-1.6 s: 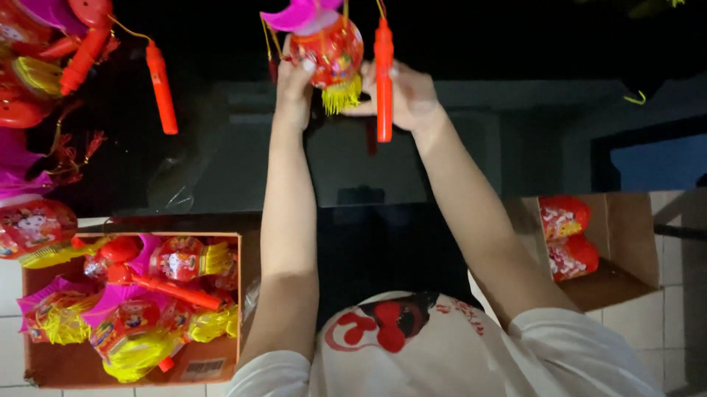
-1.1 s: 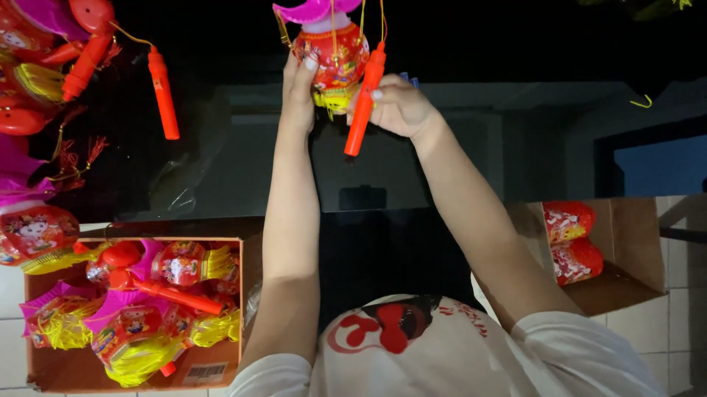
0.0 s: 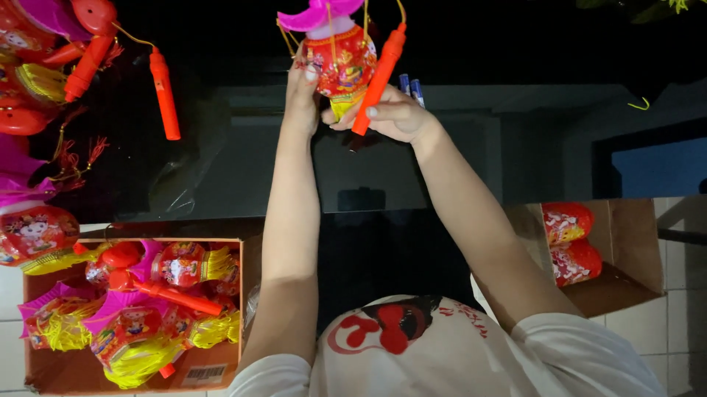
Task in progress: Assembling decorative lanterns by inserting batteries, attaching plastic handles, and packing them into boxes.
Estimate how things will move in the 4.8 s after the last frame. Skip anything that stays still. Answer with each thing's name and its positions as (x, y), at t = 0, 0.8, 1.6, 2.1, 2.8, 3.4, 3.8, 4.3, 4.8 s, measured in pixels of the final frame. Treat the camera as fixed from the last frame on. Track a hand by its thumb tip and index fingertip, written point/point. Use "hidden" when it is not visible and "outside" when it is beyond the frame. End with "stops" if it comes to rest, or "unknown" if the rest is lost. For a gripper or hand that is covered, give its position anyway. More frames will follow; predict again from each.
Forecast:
red lantern with pink roof and yellow tassel: (339, 61) (309, 112) (254, 160) stops
red plastic tube handle: (379, 83) (379, 101) (387, 91) (378, 97) (375, 84) (370, 86) (372, 85) (378, 87) (399, 58)
left hand: (318, 69)/(328, 41) (298, 86)/(289, 87) (378, 70)/(388, 48) (361, 83)/(363, 64) (352, 67)/(352, 49) (346, 68)/(347, 49) (345, 66)/(347, 49) (345, 64)/(348, 47) (337, 46)/(362, 49)
right hand: (366, 115)/(344, 119) (385, 118)/(371, 98) (393, 92)/(384, 88) (377, 112)/(378, 99) (407, 90)/(390, 85) (392, 100)/(384, 101) (400, 95)/(387, 94) (397, 98)/(390, 88) (409, 90)/(420, 68)

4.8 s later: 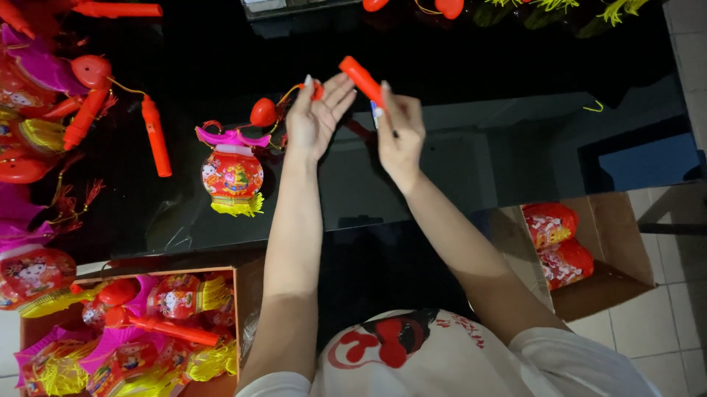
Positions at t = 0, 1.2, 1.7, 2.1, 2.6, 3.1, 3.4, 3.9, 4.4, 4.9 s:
red plastic tube handle: (365, 83) (337, 109) (336, 112) (337, 110) (338, 109) (339, 113) (340, 114) (336, 109) (346, 114) (338, 102)
blue and white battery: (377, 112) (377, 112) (377, 112) (377, 112) (377, 93) (356, 83) (347, 91) hidden hidden hidden
blue and white battery: (387, 112) (387, 112) (387, 112) (387, 112) (387, 112) (389, 113) (390, 113) (392, 114) (365, 96) (340, 84)
left hand: (309, 78)/(333, 78) (325, 88)/(328, 96) (326, 90)/(329, 98) (327, 90)/(329, 98) (330, 89)/(329, 98) (332, 90)/(331, 99) (333, 91)/(331, 99) (328, 88)/(329, 97) (341, 92)/(336, 98) (327, 85)/(327, 88)
right hand: (378, 110)/(384, 90) (369, 121)/(373, 104) (376, 119)/(378, 113) (390, 123)/(384, 96) (376, 102)/(372, 94) (360, 89)/(368, 76) (356, 95)/(357, 82) (384, 117)/(380, 108) (354, 100)/(349, 96) (334, 109)/(337, 63)

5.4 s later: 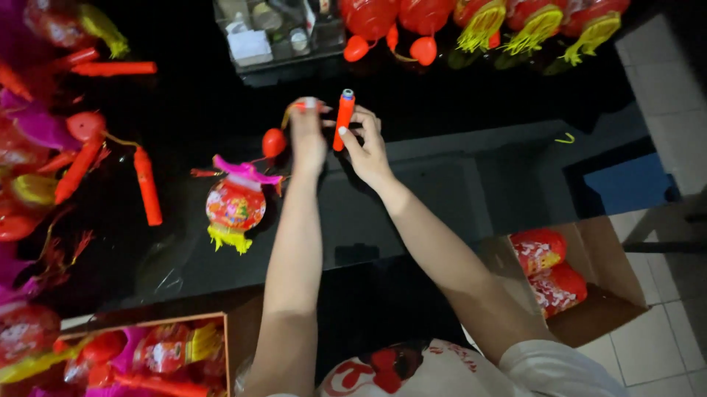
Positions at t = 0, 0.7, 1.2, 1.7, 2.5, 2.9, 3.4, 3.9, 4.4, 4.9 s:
red plastic tube handle: (344, 121) (330, 125) (327, 119) (340, 124) (339, 128) (339, 133) (340, 139) (340, 134) (344, 144) (340, 134)
left hand: (308, 102)/(312, 100) (305, 100)/(305, 99) (309, 102)/(316, 92) (318, 109)/(323, 96) (327, 116)/(331, 103) (326, 118)/(330, 105) (331, 121)/(329, 110) (331, 119)/(329, 112) (330, 132)/(333, 116) (330, 121)/(325, 113)
right hand: (344, 128)/(347, 119) (331, 137)/(333, 119) (344, 128)/(335, 126) (343, 131)/(341, 132) (338, 136)/(341, 131) (335, 138)/(340, 133) (337, 138)/(339, 128) (332, 142)/(340, 128) (350, 133)/(330, 139) (333, 143)/(340, 126)

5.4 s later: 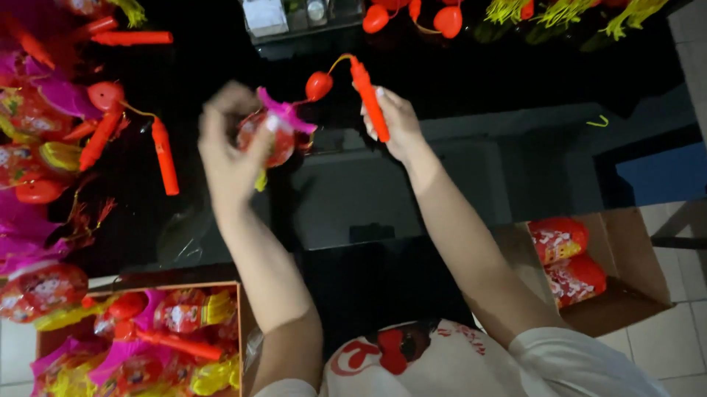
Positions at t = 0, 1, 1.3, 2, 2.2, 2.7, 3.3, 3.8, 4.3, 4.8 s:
red lantern with pink roof and yellow tassel: (266, 139) (343, 124) (345, 122) (345, 125) (344, 124) (336, 127) (343, 133) (351, 162) (344, 146) (358, 164)
red plastic tube handle: (370, 101) (393, 114) (388, 117) (384, 115) (384, 116) (397, 124) (386, 122) (389, 150) (381, 134) (397, 140)
left hand: (289, 131)/(251, 97) (321, 124)/(329, 105) (327, 127)/(328, 100) (328, 130)/(332, 105) (329, 133)/(330, 103) (326, 170)/(319, 112) (328, 155)/(333, 108) (327, 195)/(344, 137) (327, 177)/(337, 130) (355, 196)/(335, 133)
right hand: (374, 90)/(361, 86) (400, 100)/(377, 114) (391, 104)/(370, 104) (391, 103)/(372, 114) (389, 104)/(371, 113) (399, 125)/(384, 115) (392, 108)/(371, 107) (394, 132)/(382, 128) (386, 123)/(383, 127) (385, 150)/(383, 142)

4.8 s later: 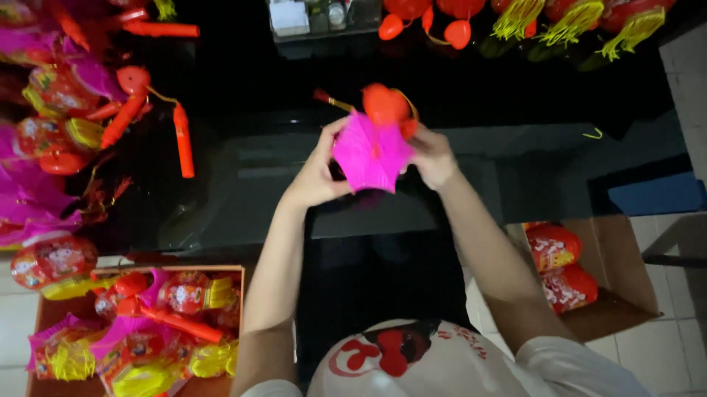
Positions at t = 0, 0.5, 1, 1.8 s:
red lantern with pink roof and yellow tassel: (371, 154) (372, 185) (367, 160) (335, 152)
red plastic tube handle: (409, 135) (410, 175) (402, 147) (394, 136)
left hand: (368, 181)/(355, 120) (364, 207)/(373, 193) (371, 187)/(362, 151) (332, 161)/(324, 161)
right hand: (397, 144)/(395, 136) (420, 211)/(400, 189) (406, 141)/(398, 131) (393, 127)/(375, 119)

